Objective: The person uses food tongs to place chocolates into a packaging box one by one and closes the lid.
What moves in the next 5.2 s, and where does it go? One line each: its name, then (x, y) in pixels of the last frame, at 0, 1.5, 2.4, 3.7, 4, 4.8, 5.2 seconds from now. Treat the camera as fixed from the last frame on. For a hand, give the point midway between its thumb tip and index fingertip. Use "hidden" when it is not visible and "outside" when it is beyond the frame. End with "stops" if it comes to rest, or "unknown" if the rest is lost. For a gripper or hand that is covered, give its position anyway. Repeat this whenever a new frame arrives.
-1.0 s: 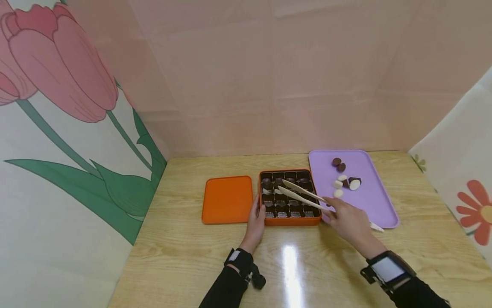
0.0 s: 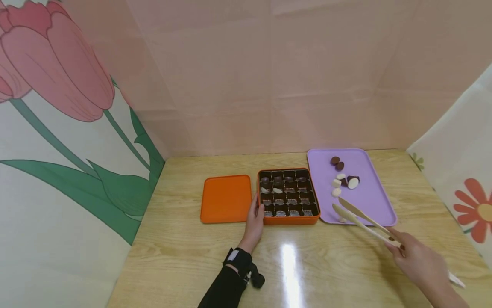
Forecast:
cream food tongs: (387, 236) (379, 225) (328, 202) (329, 203) (341, 205) (398, 236) (399, 240)
white oval chocolate: (342, 218) (340, 199) (294, 187) (290, 189) stops
right hand: (397, 237) (391, 227) (340, 203) (342, 203) (354, 207) (409, 237) (408, 240)

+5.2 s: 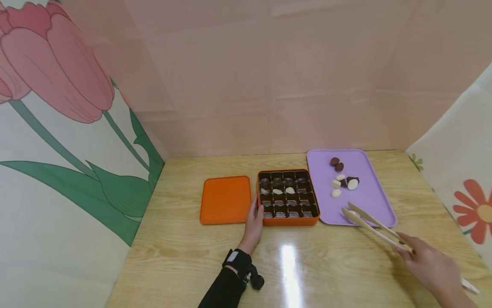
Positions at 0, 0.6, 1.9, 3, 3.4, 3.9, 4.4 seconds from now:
cream food tongs: (398, 241) (394, 234) (342, 202) (358, 205) (375, 208) (382, 207) (380, 207)
white leaf-shaped chocolate: (353, 214) (350, 209) (305, 186) (302, 190) stops
right hand: (408, 241) (404, 235) (353, 201) (370, 205) (386, 208) (393, 208) (391, 207)

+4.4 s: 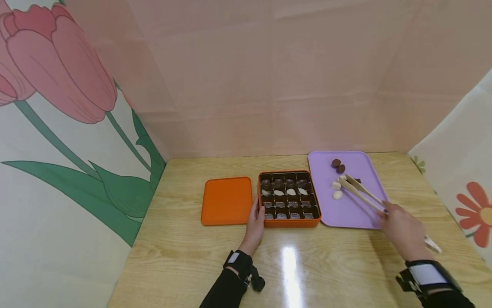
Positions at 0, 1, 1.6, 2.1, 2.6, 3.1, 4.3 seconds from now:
cream food tongs: (381, 209) (372, 210) (320, 212) (310, 216) (311, 215) (310, 215) (390, 198)
dark chocolate piece: (345, 182) (333, 179) (281, 191) (270, 198) (269, 197) (267, 204) (267, 204)
right hand: (393, 209) (384, 208) (334, 213) (322, 216) (323, 215) (323, 215) (398, 201)

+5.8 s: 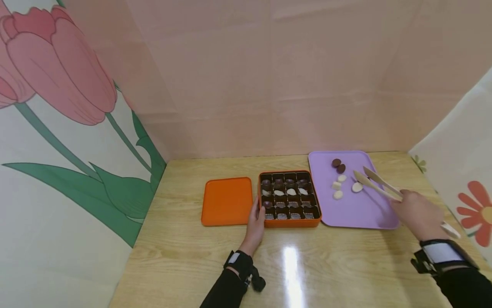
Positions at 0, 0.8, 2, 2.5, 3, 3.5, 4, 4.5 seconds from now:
cream food tongs: (400, 198) (402, 203) (324, 216) (319, 219) (319, 219) (322, 214) (358, 194) (370, 179)
dark rectangular chocolate: (361, 177) (369, 179) (288, 196) (284, 199) (282, 200) stops
right hand: (407, 199) (411, 208) (336, 217) (331, 219) (330, 219) (335, 213) (367, 193) (380, 183)

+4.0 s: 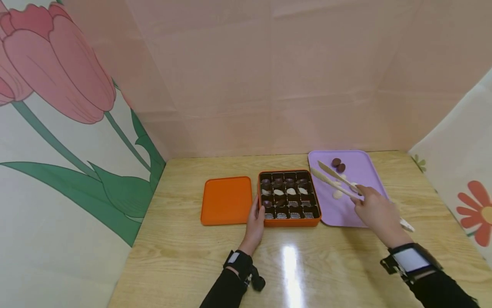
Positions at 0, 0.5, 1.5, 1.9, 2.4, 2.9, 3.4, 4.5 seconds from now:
cream food tongs: (358, 193) (370, 179) (363, 176) (363, 197) (347, 217) (335, 222) (335, 222) (340, 218)
round brown chocolate: (341, 168) (341, 168) (334, 161) (326, 172) (304, 193) (293, 199) (293, 198) (294, 204)
right hand: (367, 192) (380, 182) (373, 180) (373, 195) (357, 216) (345, 220) (346, 221) (351, 216)

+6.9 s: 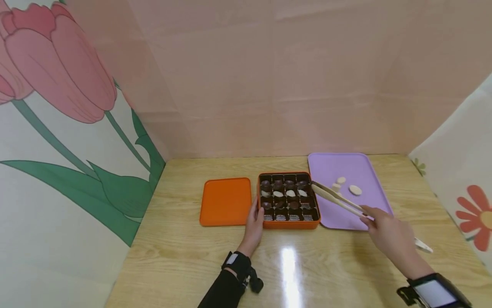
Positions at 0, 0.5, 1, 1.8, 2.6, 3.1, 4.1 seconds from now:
cream food tongs: (363, 213) (355, 223) (355, 221) (380, 223) (378, 224) (375, 224) (338, 230)
oval brown chocolate: (317, 185) (306, 199) (306, 204) (306, 204) (306, 204) (306, 204) hidden
round white chocolate: (337, 196) (337, 196) (337, 196) (337, 196) (337, 195) (335, 197) (293, 204)
right hand: (373, 212) (365, 222) (364, 220) (389, 222) (387, 223) (386, 224) (349, 228)

